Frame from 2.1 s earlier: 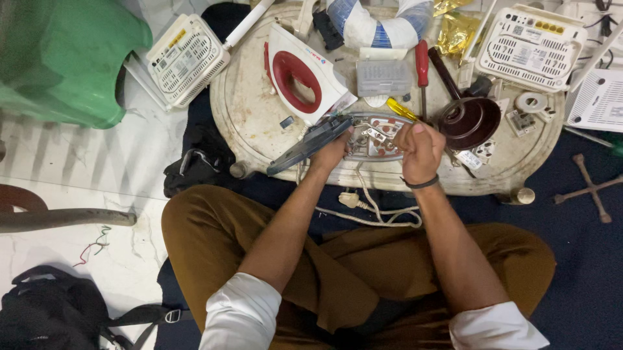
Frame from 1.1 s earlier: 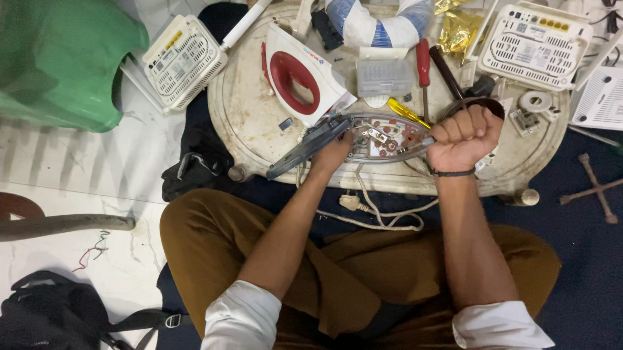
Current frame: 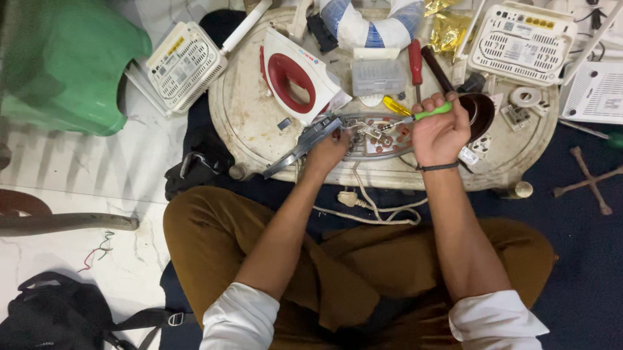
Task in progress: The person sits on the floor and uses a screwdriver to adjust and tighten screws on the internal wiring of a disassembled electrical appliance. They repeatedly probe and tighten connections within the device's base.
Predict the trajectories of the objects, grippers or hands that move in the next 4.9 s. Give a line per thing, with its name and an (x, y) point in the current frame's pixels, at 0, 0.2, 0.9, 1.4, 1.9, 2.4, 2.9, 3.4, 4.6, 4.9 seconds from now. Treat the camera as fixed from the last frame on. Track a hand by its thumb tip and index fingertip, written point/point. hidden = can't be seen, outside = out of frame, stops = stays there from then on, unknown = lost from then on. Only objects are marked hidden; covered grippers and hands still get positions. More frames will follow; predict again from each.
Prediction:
green-handled screwdriver: (421, 116) (423, 116) (415, 119) (418, 116) (419, 118) (421, 118) (408, 123) (398, 144) (426, 140) (394, 139)
left hand: (351, 131)/(339, 129) (353, 141)/(339, 140) (368, 138)/(368, 135) (362, 135)/(365, 136) (363, 137)/(372, 137) (361, 136)/(371, 139) (346, 151)/(338, 155) (342, 151)/(341, 145) (343, 143)/(343, 139) (339, 140)/(337, 138)
right hand: (457, 101)/(451, 102) (461, 99)/(457, 98) (447, 100)/(445, 99) (457, 100)/(453, 96) (456, 100)/(452, 97) (459, 100)/(456, 98) (432, 102)/(429, 100) (422, 115)/(414, 107) (422, 120)/(396, 124) (377, 138)/(382, 126)

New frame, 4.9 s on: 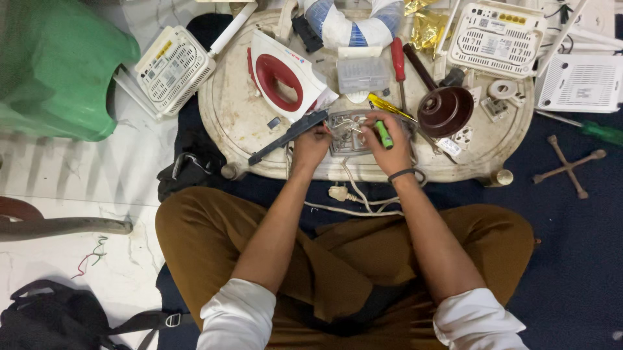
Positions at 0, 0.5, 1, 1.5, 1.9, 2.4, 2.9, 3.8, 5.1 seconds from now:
green-handled screwdriver: (382, 131) (376, 130) (375, 128) (375, 127) (378, 127) (385, 120) (388, 100) (361, 122) (398, 115)
metal iron soleplate with exposed wiring: (366, 133) (364, 133) (364, 131) (363, 130) (363, 130) (362, 131) (362, 134) (362, 133) (357, 121)
left hand: (329, 136)/(327, 134) (333, 133)/(332, 136) (332, 125)/(332, 130) (337, 129)/(331, 127) (340, 133)/(330, 126) (338, 136)/(336, 129) (335, 137)/(335, 133) (327, 138)/(326, 139) (323, 124)/(333, 118)
right hand: (365, 131)/(369, 119) (359, 132)/(364, 120) (359, 132)/(363, 117) (359, 133)/(363, 118) (362, 130)/(364, 117) (373, 116)/(377, 107) (383, 106)/(388, 105) (359, 134)/(367, 124) (376, 109)/(373, 110)

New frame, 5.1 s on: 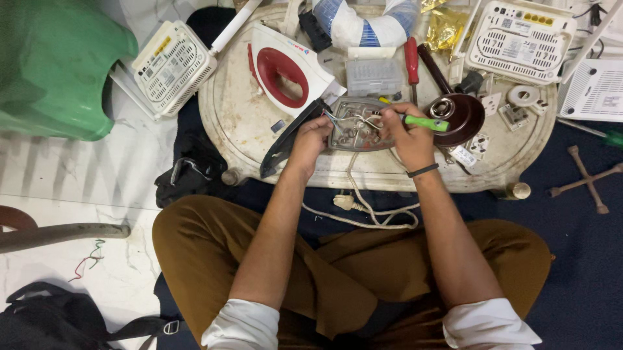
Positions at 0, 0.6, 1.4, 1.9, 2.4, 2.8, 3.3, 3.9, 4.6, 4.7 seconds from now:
green-handled screwdriver: (411, 121) (401, 127) (384, 140) (372, 149) (368, 152) (370, 153) (373, 152) (368, 156) (345, 154) (337, 157)
right hand: (388, 113)/(385, 113) (377, 125)/(380, 119) (365, 140)/(370, 132) (357, 144)/(361, 137) (354, 145)/(355, 140) (356, 146)/(360, 143) (357, 145)/(360, 139) (357, 149)/(358, 142) (345, 148)/(343, 139) (343, 155)/(338, 141)

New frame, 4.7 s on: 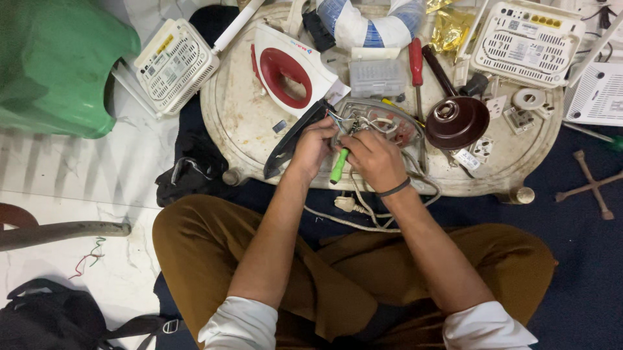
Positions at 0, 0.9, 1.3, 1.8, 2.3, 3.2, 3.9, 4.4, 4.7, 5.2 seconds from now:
right hand: (349, 154)/(344, 140) (343, 147)/(349, 145) (346, 154)/(349, 149) (351, 150)/(352, 150) (347, 147)/(351, 151) (346, 152)/(352, 156) (349, 148)/(352, 147) (352, 146)/(354, 148) (354, 145)/(354, 142) (340, 151)/(349, 149)

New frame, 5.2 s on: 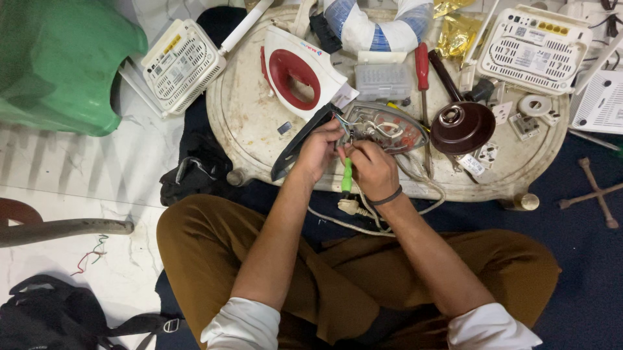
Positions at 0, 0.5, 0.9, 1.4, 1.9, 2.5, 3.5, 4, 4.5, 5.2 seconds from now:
green-handled screwdriver: (348, 167) (349, 167) (362, 167) (395, 142) (403, 131) (395, 134) (402, 129) (427, 122) (413, 122) (403, 133)
right hand: (342, 153)/(351, 151) (344, 151)/(351, 149) (352, 146)/(363, 149) (378, 127)/(384, 131) (385, 119)/(392, 127) (376, 120)/(385, 127) (381, 119)/(387, 128) (413, 108)/(414, 117) (393, 112)/(398, 107) (378, 125)/(385, 122)

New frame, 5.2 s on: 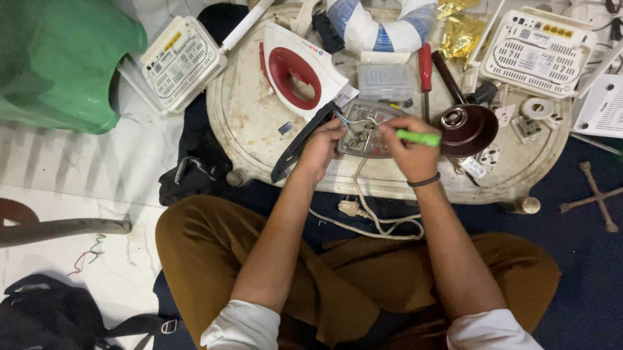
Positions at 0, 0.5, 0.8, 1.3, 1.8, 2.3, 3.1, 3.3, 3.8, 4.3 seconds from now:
green-handled screwdriver: (406, 135) (382, 147) (381, 154) (373, 161) (388, 152) (393, 146) (389, 152) (390, 153) (388, 153) (384, 158)
right hand: (381, 127)/(388, 124) (363, 144)/(367, 135) (363, 148)/(365, 141) (360, 149)/(363, 147) (367, 141)/(376, 140) (372, 136)/(383, 139) (368, 144)/(379, 146) (368, 146)/(378, 145) (368, 148)/(377, 147) (365, 157)/(373, 151)

